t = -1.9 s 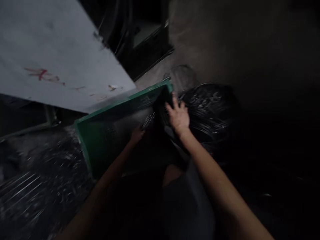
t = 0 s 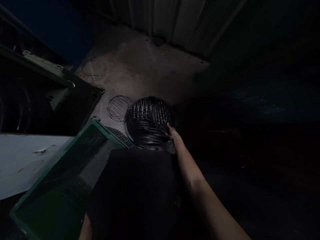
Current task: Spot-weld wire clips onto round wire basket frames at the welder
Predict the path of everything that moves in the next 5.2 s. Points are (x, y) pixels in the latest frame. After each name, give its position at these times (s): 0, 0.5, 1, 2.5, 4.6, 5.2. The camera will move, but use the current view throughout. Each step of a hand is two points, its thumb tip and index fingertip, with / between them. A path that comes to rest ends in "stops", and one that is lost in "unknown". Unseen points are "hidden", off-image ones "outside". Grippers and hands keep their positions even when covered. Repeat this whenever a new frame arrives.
green plastic crate: (67, 183) (67, 183) (67, 183) (67, 183) (67, 183) (77, 200)
large white board: (25, 160) (25, 160) (25, 160) hidden (94, 197) hidden
right hand: (167, 123)/(165, 124) (171, 126)/(174, 125) (108, 179)/(112, 162) unknown

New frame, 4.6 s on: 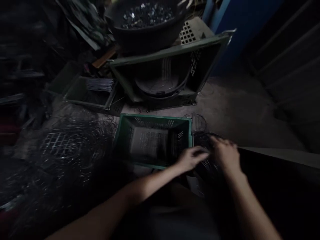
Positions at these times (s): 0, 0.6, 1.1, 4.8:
green plastic crate: (153, 141) (149, 139) (148, 154) (169, 126)
large white board: (280, 170) (294, 152) stops
black basin of round wire frames: (207, 160) (207, 160) (207, 160) (210, 153)
left hand: (205, 158)/(207, 155) (146, 160)/(146, 155) (146, 130)/(146, 125) unknown
right hand: (215, 145)/(212, 139) (196, 239)/(196, 211) outside (218, 173)/(223, 177)

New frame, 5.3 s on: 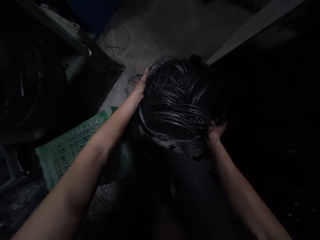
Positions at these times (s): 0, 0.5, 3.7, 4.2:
black basin of round wire frames: (180, 103) (127, 116) (79, 147) (79, 147)
right hand: (211, 118)/(219, 113) (184, 110)/(193, 108) outside outside

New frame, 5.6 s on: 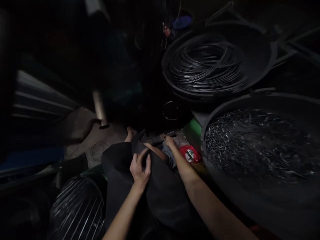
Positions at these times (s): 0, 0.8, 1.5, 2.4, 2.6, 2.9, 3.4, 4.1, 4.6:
long flat metal file: hidden hidden hidden hidden hidden hidden (145, 126) (141, 183) (94, 163)
left hand: (146, 157)/(144, 149) (144, 152)/(147, 145) (134, 192)/(130, 182) unknown
right hand: (162, 135)/(164, 133) (170, 131)/(173, 131) (146, 134)/(147, 129) unknown

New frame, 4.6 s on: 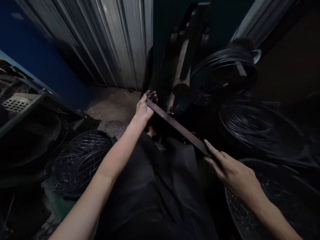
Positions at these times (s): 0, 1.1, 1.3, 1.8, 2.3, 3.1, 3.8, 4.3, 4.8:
long flat metal file: (179, 128) (176, 127) (173, 110) (170, 100) (175, 114) (174, 117) (171, 102) (173, 120) (169, 102)
left hand: (144, 95)/(148, 90) (157, 78)/(165, 78) (156, 76)/(164, 76) (156, 74)/(163, 74) (159, 76)/(166, 77) (156, 74)/(162, 75) (156, 73)/(163, 74) (157, 73)/(164, 74) (152, 73)/(160, 74)
right hand: (207, 161)/(206, 142) (186, 147)/(188, 133) (185, 143)/(187, 129) (184, 137)/(186, 125) (186, 139)/(189, 130) (181, 136)/(187, 126) (182, 136)/(187, 126) (181, 135)/(185, 127) (180, 134)/(185, 124)

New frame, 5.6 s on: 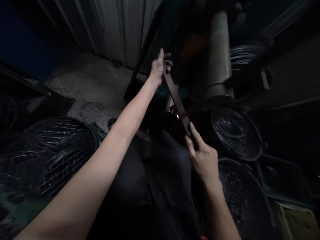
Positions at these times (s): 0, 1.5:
long flat metal file: (177, 101) (184, 143)
right hand: (188, 152)/(191, 138) (205, 191)/(201, 171)

